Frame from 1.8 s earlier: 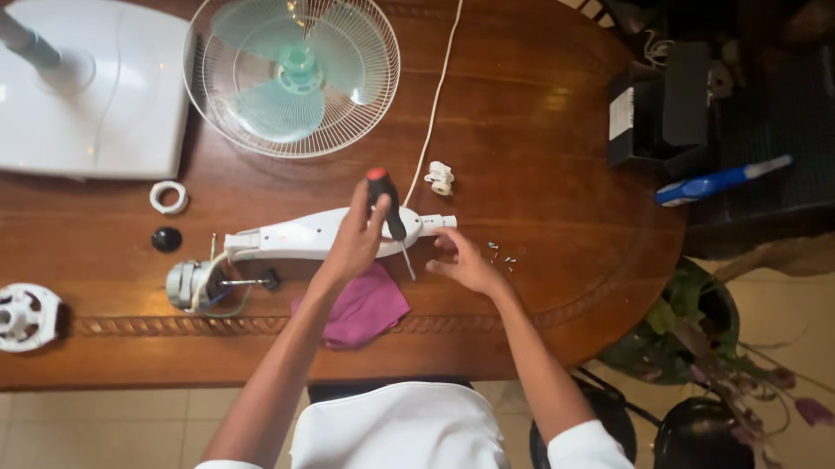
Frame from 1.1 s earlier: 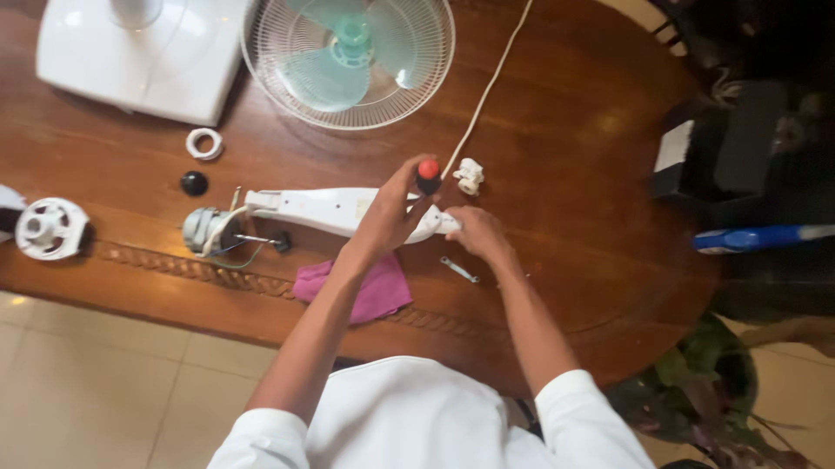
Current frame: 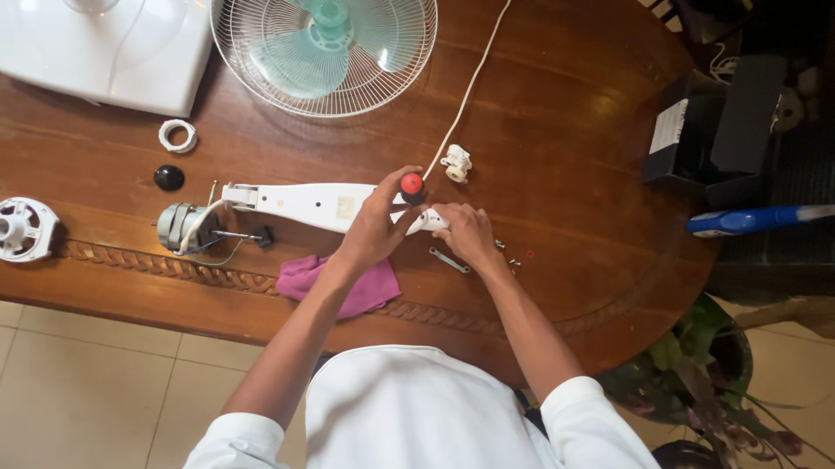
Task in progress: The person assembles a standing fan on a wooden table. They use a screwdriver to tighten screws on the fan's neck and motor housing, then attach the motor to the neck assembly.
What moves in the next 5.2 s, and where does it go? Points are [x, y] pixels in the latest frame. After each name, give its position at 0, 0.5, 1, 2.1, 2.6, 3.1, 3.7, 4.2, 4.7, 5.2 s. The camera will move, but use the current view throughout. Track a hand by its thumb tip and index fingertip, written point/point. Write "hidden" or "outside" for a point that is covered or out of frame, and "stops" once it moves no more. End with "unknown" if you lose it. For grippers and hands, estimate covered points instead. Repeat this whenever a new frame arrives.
black screwdriver with red cap: [412, 190] [430, 192] [431, 192] [433, 200] [431, 199] [426, 202] [423, 198] [425, 203] [426, 197] [425, 185]
left hand: [423, 209]/[416, 167] [433, 210]/[434, 166] [440, 200]/[449, 168] [449, 218]/[456, 189] [439, 198]/[453, 171] [443, 206]/[453, 180] [446, 201]/[449, 176] [424, 213]/[443, 184] [436, 213]/[434, 163] [436, 201]/[430, 160]

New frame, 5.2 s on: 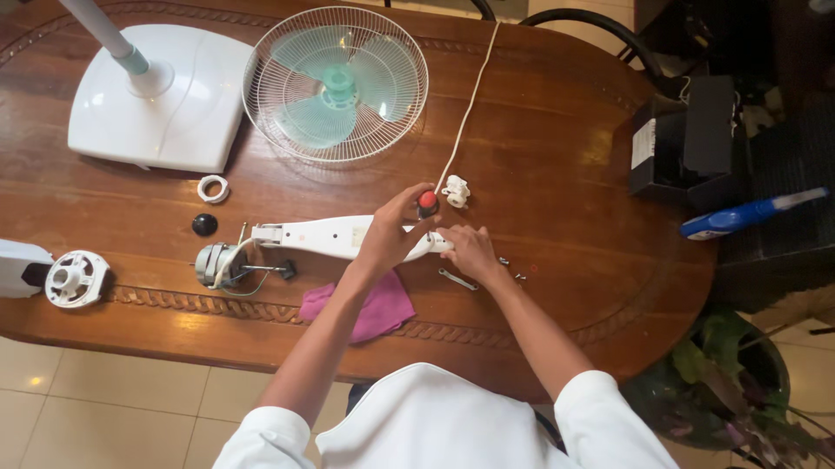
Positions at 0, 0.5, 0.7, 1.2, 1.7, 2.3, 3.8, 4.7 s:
black screwdriver with red cap: [427, 206] [446, 227] [445, 226] [445, 220] [439, 205] [439, 221] stops
left hand: [438, 219]/[429, 184] [443, 244]/[463, 203] [453, 234]/[466, 204] [452, 234]/[463, 201] [449, 213]/[448, 170] [448, 223]/[454, 186] stops

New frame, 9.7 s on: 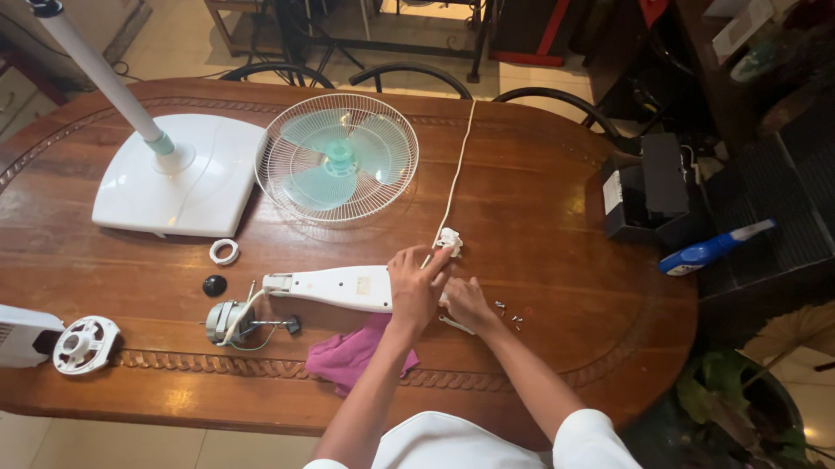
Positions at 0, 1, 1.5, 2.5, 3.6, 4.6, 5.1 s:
left hand: [449, 268]/[450, 246] [444, 268]/[444, 238] [448, 265]/[438, 244] [457, 243]/[450, 252] [448, 245]/[447, 238] [467, 248]/[453, 242] [456, 257]/[455, 238]

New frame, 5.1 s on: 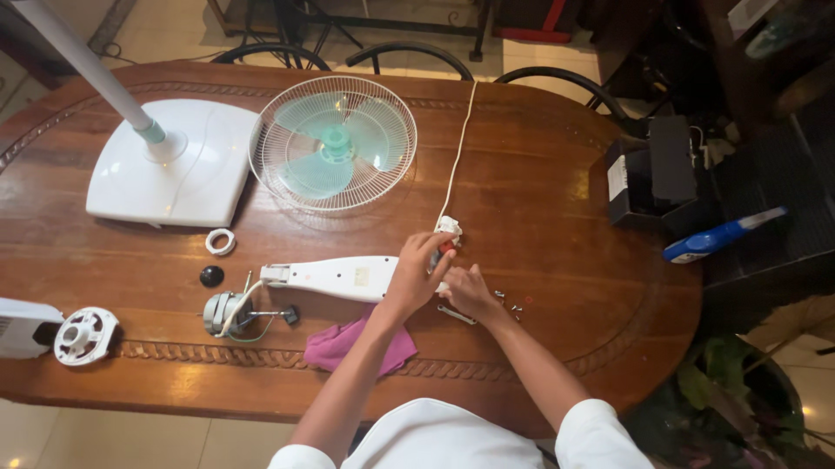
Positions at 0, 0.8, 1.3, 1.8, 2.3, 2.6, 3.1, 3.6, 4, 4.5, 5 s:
black screwdriver with red cap: [442, 254] [436, 256] [428, 253] [420, 250] [412, 246] [320, 247] [273, 251] [281, 248] [289, 253] [306, 253] [298, 253]
left hand: [452, 255]/[452, 236] [446, 259]/[441, 238] [444, 247]/[426, 240] [452, 275]/[465, 251] [433, 253]/[417, 236] [347, 248]/[325, 225] [296, 245]/[269, 233] [312, 248]/[285, 233] [317, 253]/[292, 239] [336, 259]/[316, 235] [330, 258]/[309, 222]
right hand: [443, 295]/[435, 271] [441, 296]/[432, 274] [439, 296]/[430, 274] [440, 288]/[429, 268] [436, 293]/[433, 267] [401, 287]/[404, 247] [361, 290]/[354, 254] [357, 295]/[346, 255] stops

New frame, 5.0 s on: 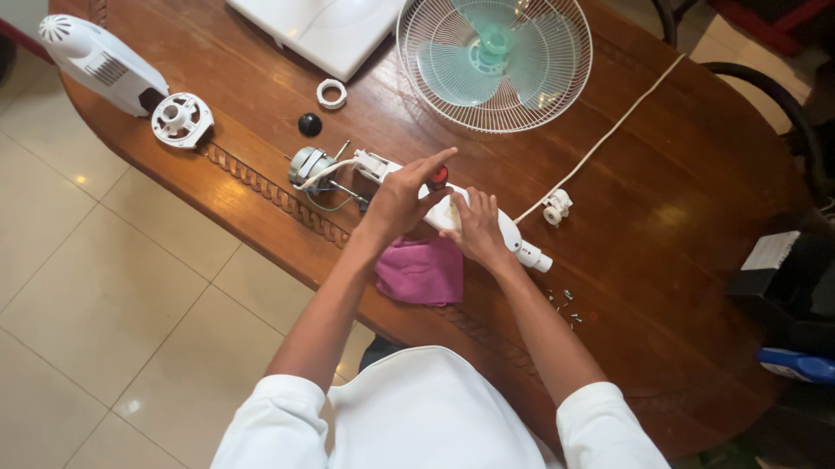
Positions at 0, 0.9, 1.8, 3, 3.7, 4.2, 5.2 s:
black screwdriver with red cap: [437, 179] [436, 291] [507, 332] [493, 324] stops
grey metal fan motor with wires: [313, 171] [313, 171] [313, 171] [313, 171] [313, 171] [313, 171] [324, 184]
left hand: [449, 192]/[454, 146] [439, 272]/[426, 264] [465, 330]/[467, 327] [294, 287]/[304, 282] [245, 216]/[257, 217] [267, 209]/[271, 175] [307, 198]/[339, 168]
right hand: [441, 235]/[453, 193] [470, 347]/[490, 307] [506, 342]/[513, 332] [362, 292]/[370, 283] [298, 256]/[307, 249] [322, 229]/[337, 211] [335, 235]/[348, 224]

